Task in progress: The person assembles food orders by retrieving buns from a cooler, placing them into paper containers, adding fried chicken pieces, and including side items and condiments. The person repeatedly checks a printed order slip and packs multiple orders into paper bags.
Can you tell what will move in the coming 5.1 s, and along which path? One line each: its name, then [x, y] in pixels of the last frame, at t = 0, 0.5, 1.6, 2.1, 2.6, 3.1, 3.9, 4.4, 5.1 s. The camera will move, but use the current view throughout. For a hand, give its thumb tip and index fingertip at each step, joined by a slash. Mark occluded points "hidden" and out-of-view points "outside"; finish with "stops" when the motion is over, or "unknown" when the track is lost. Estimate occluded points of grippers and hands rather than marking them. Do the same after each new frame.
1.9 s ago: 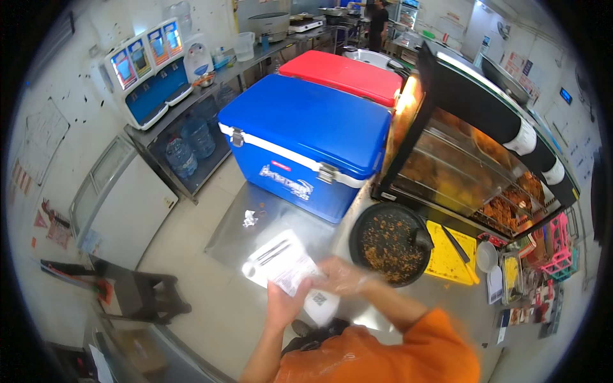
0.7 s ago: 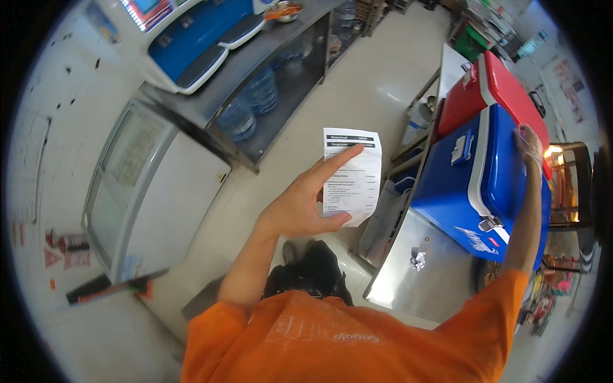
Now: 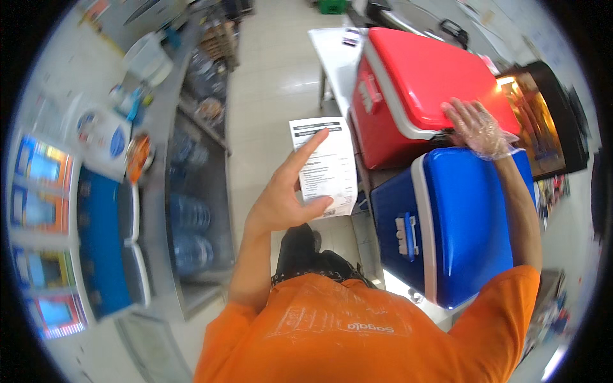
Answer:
printed order slip: [324, 168] hidden hidden hidden hidden hidden hidden [420, 339] [435, 345]
red cooler lid: [436, 81] [410, 18] [386, 1] [410, 3] outside outside [463, 50] [480, 107] [480, 107]
paper-wrapped bun: hidden hidden hidden [504, 127] [527, 196] stops
paper-wrapped bun: hidden hidden hidden [520, 122] [508, 230] [516, 216] stops
paper-wrapped bun: hidden [387, 137] [387, 137] [387, 137] [387, 137] [371, 156] [541, 265] [409, 360] [429, 346]
left hand: [326, 200]/[323, 132] outside outside outside unknown
right hand: [457, 133]/[447, 106] [458, 62]/[464, 65] [371, 138]/[368, 133] [510, 126]/[500, 118] [517, 230]/[521, 239] [369, 139]/[366, 136] [550, 267]/[543, 238] [420, 371]/[417, 356] [442, 342]/[433, 338]

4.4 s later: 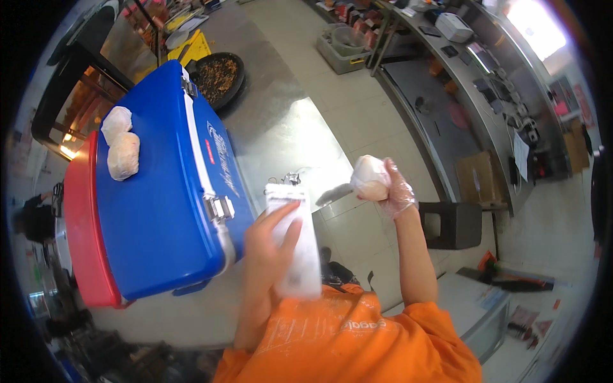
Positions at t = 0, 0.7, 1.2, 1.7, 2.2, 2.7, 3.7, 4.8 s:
printed order slip: [292, 239] [358, 134] [328, 97] [252, 44] [246, 29] stops
paper-wrapped bun: [371, 177] [367, 118] [273, 46] [235, 28] stops
left hand: [298, 234]/[293, 214] [354, 113]/[352, 116] [329, 98]/[308, 98] [253, 45]/[232, 51] [264, 22]/[260, 27] [302, 13]/[304, 18] [295, 8]/[300, 11] [240, 6]/[241, 14]
right hand: [383, 160]/[367, 162] [361, 104]/[359, 115] [270, 47]/[269, 48] [234, 38]/[230, 38] outside/[169, 1] [148, 20]/[143, 23] [148, 23]/[148, 24] [220, 2]/[209, 10]

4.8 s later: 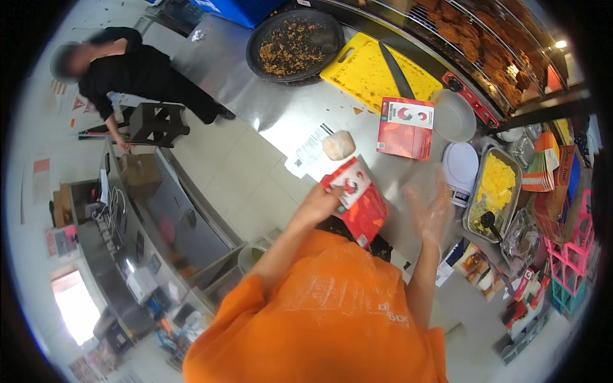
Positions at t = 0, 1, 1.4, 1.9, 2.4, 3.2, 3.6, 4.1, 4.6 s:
paper-wrapped bun: [338, 146] [340, 143] [386, 183] [424, 211] [416, 214] [400, 242] [418, 225] [397, 237] [401, 192]
red paper food box: [358, 201] [252, 164] [242, 176] [421, 191] [427, 216] [408, 197] [400, 177] [385, 190] [418, 198]
left hand: [348, 187]/[346, 179] [249, 158]/[248, 151] [257, 138]/[254, 131] [406, 192]/[402, 182] [395, 203]/[408, 182] [380, 179]/[394, 161] [379, 171]/[379, 149] [376, 175]/[382, 170] [382, 185]/[389, 172]
right hand: [407, 192]/[422, 168] [333, 138]/[343, 138] [377, 183]/[382, 171] [407, 213]/[420, 202] [417, 207]/[418, 205] [402, 244]/[411, 237] [404, 224]/[426, 220] [397, 243]/[399, 224] [390, 192]/[407, 185]

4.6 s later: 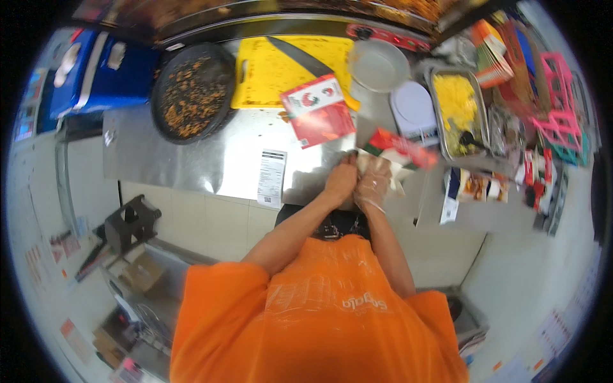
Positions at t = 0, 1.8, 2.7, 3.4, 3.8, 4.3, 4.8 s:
paper-wrapped bun: hidden [70, 60] [159, 165] [352, 139] stops
paper-wrapped bun: hidden [80, 51] [80, 51] [80, 51] [81, 51] [233, 155] [262, 156]
paper-wrapped bun: [373, 169] hidden [396, 177] stops
red paper food box: [391, 161] hidden [401, 181] stops
red paper food box: [318, 111] [121, 174] [167, 151] [350, 135] stops
left hand: [352, 170]/[351, 154] [146, 174]/[153, 165] [170, 168]/[179, 160] [285, 150]/[287, 150] [78, 52]/[62, 54] [220, 171]/[233, 135] [221, 216]/[226, 214]
right hand: [362, 172]/[374, 156] [106, 189]/[108, 175] [152, 177]/[159, 168] [316, 176]/[320, 174] [258, 136]/[260, 130] [224, 140]/[245, 132] [261, 197]/[270, 189]

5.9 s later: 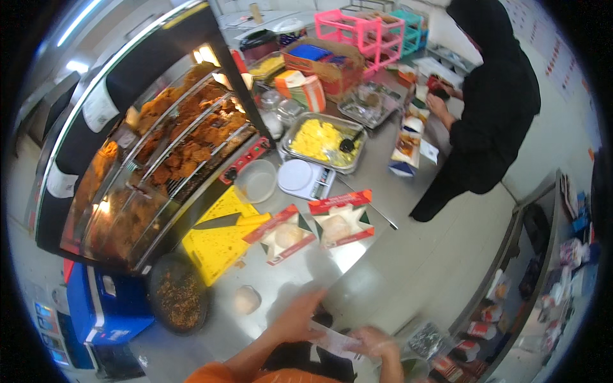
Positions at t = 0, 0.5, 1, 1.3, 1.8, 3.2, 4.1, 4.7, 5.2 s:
printed order slip: [335, 342] [277, 290] [261, 280] [268, 270] [268, 262] [256, 257] [258, 254] [266, 277] [239, 345]
clear plastic clamshell container: [271, 100] [271, 100] [271, 100] [271, 100] [271, 100] [271, 112] [273, 102] [291, 72] [233, 317]
left hand: [329, 326]/[330, 296] [281, 290]/[285, 281] [266, 315]/[270, 313] [273, 305]/[276, 304] [273, 301]/[276, 298] [267, 309]/[270, 309] [266, 302]/[270, 301] [266, 291]/[272, 291] [236, 344]/[235, 343]
right hand: [345, 350]/[350, 344] [319, 134]/[328, 137] [290, 130]/[282, 115] [289, 126]/[295, 105] [295, 124]/[310, 122] [269, 104]/[272, 103] [272, 88]/[276, 94] [293, 56]/[293, 57] [249, 298]/[240, 284]

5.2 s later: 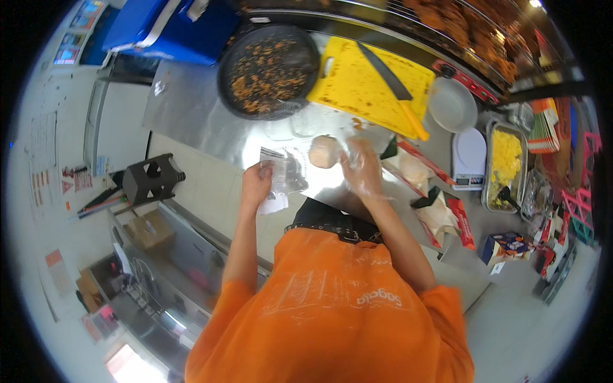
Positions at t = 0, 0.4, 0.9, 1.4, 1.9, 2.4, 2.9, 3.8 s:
printed order slip: [274, 180] [290, 162] [316, 176] [202, 68] [159, 66] [165, 62] [182, 81] [200, 120]
paper-wrapped bun: [325, 151] [343, 163] [347, 174] [344, 171] [344, 171] [344, 171] [344, 171] hidden
clear plastic clamshell container: [302, 158] [303, 151] [353, 149] [355, 155] stops
left hand: [270, 167]/[269, 163] [288, 160]/[280, 166] [317, 172]/[316, 172] [205, 97]/[196, 54] [161, 94]/[150, 56] [163, 93]/[158, 49] [178, 96]/[181, 66] [196, 120]/[195, 111]
right hand: [334, 163]/[342, 142] [330, 170]/[347, 151] [335, 177]/[343, 156] [429, 21]/outside outside outside outside outside

